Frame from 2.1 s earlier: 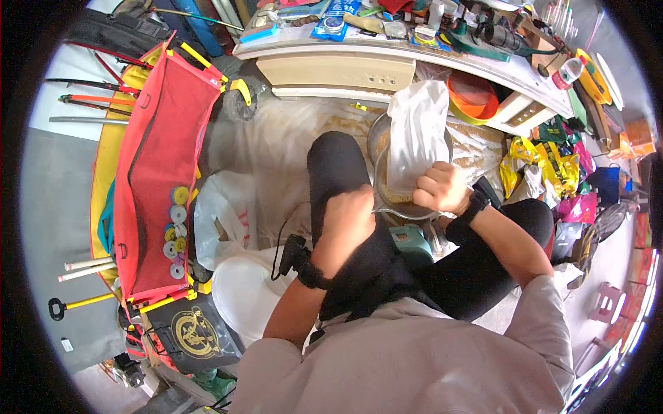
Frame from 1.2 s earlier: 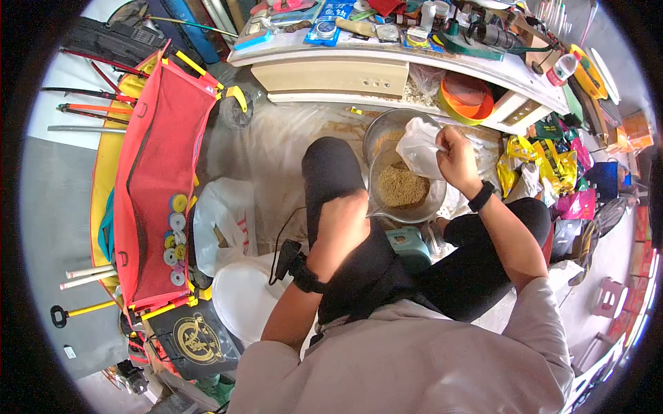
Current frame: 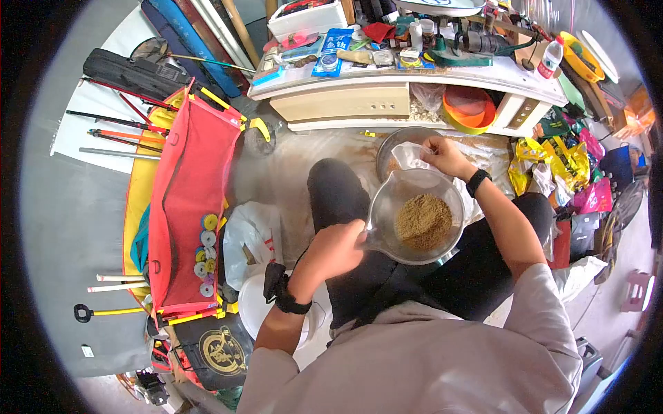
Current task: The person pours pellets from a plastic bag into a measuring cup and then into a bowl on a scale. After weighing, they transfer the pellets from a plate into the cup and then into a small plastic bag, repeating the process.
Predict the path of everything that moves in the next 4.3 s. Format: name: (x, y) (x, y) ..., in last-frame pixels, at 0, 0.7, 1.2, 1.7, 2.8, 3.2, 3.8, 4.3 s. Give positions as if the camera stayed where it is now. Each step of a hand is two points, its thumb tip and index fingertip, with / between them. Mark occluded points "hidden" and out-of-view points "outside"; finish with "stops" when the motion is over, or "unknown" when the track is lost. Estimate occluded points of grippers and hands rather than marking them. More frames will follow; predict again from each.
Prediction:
clear plastic measuring cup: (415, 216) (433, 227) (438, 234) (437, 239) stops
small translucent plastic bag: (411, 158) (408, 179) (414, 188) (416, 202) (413, 209) (413, 210) (413, 212) (413, 217)
left hand: (356, 247)/(356, 237) (374, 250)/(376, 243) (383, 256)/(388, 249) (381, 259)/(390, 253) stops
right hand: (422, 157)/(425, 154) (419, 183)/(417, 179) (428, 196)/(424, 192) (427, 203)/(422, 199) (428, 215)/(423, 210) (428, 217)/(423, 214) (428, 219)/(424, 215) (429, 223)/(425, 219)

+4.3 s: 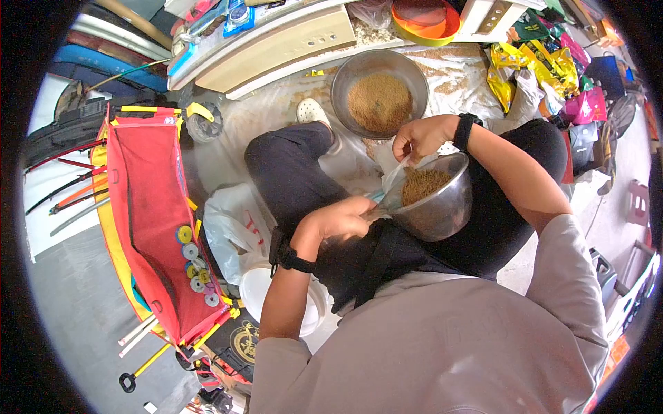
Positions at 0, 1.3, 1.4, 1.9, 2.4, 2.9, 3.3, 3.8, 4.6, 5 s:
clear plastic measuring cup: (431, 197) (430, 195) (430, 195) (432, 198) (429, 197) (429, 196) (430, 197) (423, 192) (387, 157) (389, 168)
small translucent plastic bag: (391, 166) (393, 172) (393, 172) (394, 174) (392, 173) (396, 171) (397, 174) (389, 156) outside (399, 105)
left hand: (364, 234)/(374, 225) (365, 232)/(373, 225) (364, 232)/(372, 226) (363, 235)/(373, 227) (360, 235)/(364, 228) (360, 235)/(368, 227) (360, 235)/(369, 228) (360, 235)/(361, 221) (342, 218)/(337, 207) (349, 217)/(342, 207)
right hand: (412, 168)/(406, 164) (413, 169)/(407, 164) (413, 169)/(408, 164) (413, 170)/(409, 167) (414, 173)/(407, 168) (416, 172)/(411, 168) (418, 172)/(412, 168) (405, 149)/(401, 145) unknown

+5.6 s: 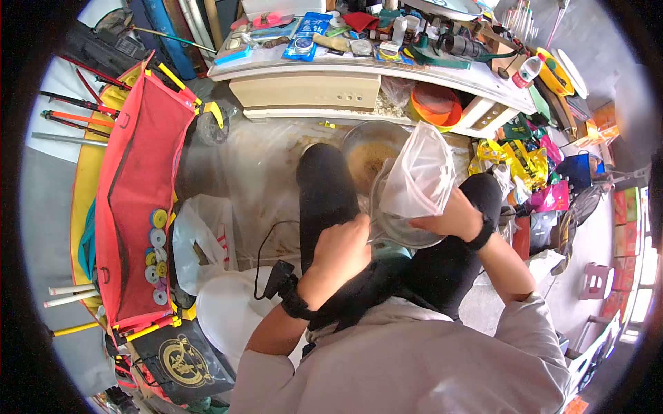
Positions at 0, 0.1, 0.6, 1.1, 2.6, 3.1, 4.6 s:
clear plastic measuring cup: (402, 215) (400, 215) (406, 186) (406, 204) (402, 190) (401, 194) (410, 199)
small translucent plastic bag: (420, 174) (417, 181) (399, 222) (479, 162) (459, 198) (458, 207) (462, 209)
left hand: (361, 241)/(359, 231) (361, 240)/(359, 230) (355, 240)/(353, 231) (360, 241)/(359, 232) (361, 214)/(361, 207) (364, 217)/(364, 210) (373, 220)/(373, 212)
right hand: (416, 221)/(409, 192) (404, 224)/(398, 191) (391, 221)/(383, 206) (448, 202)/(446, 174) (473, 212)/(471, 207) (469, 216)/(464, 217) (484, 224)/(464, 215)

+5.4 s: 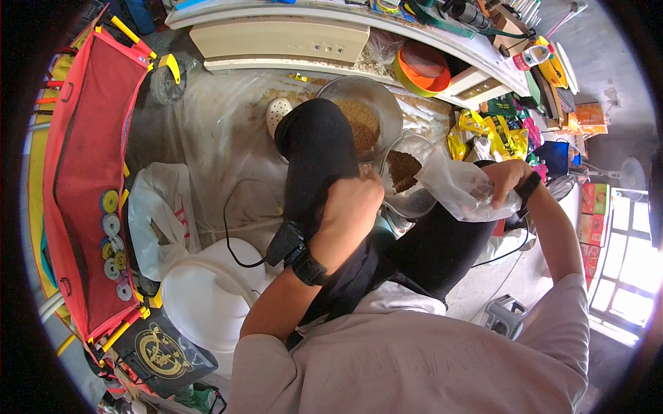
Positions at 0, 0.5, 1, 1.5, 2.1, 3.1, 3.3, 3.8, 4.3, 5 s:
small translucent plastic bag: (461, 188) (458, 191) (452, 187) (446, 187) (451, 189) (444, 183) (440, 182) (428, 183) (410, 196) (400, 191)
right hand: (495, 214)/(459, 197) (495, 222)/(457, 202) (490, 219)/(454, 192) (487, 214)/(456, 187) (490, 204)/(461, 181) (481, 191)/(474, 160) (480, 185)/(479, 157) (468, 179)/(464, 163) (442, 204)/(445, 172) (407, 226)/(408, 192)

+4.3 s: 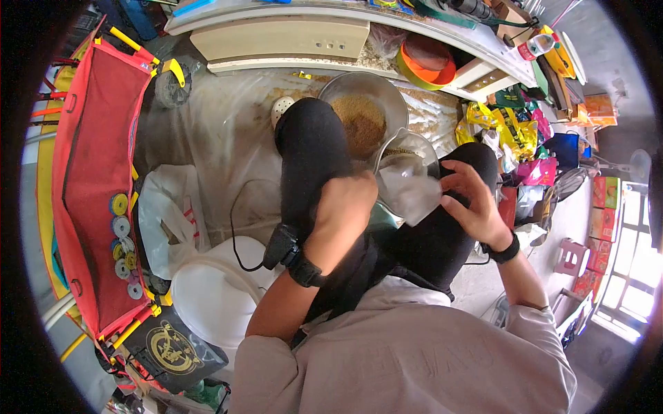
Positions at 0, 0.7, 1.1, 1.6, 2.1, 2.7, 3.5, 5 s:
small translucent plastic bag: (410, 194) (401, 188) (396, 188) (398, 188) (421, 175) (430, 162) (401, 169) (396, 177)
right hand: (443, 201)/(446, 168) (408, 223)/(410, 189) (405, 212)/(405, 186) (410, 208)/(400, 188) (443, 184)/(442, 168) (460, 169)/(456, 164) (485, 245)/(480, 220) (412, 158)/(415, 139)

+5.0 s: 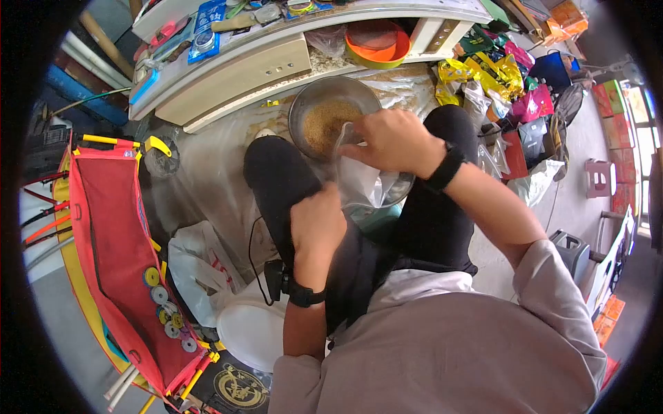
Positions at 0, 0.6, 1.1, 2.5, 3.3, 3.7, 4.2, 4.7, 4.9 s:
clear plastic measuring cup: (375, 176) (366, 165) (370, 166) (363, 164) (378, 131) (382, 131) (377, 141) (378, 147) (376, 146)
small translucent plastic bag: (360, 178) (393, 163) (400, 176) (404, 94) (330, 92) (336, 79) (328, 99) (331, 106) (329, 106)
left hand: (334, 208)/(328, 200) (331, 206)/(327, 200) (332, 207)/(329, 200) (320, 213)/(315, 205) (313, 174)/(314, 161) (318, 174)/(318, 162) (314, 191)/(311, 177) (307, 198)/(322, 186) (309, 198)/(324, 185)
right hand: (369, 154)/(367, 134) (422, 148)/(411, 141) (417, 204)/(424, 179) (435, 107)/(423, 87) (363, 87)/(336, 73) (365, 85)/(342, 73) (366, 98)/(337, 89) (376, 102)/(337, 98) (375, 102)/(338, 99)

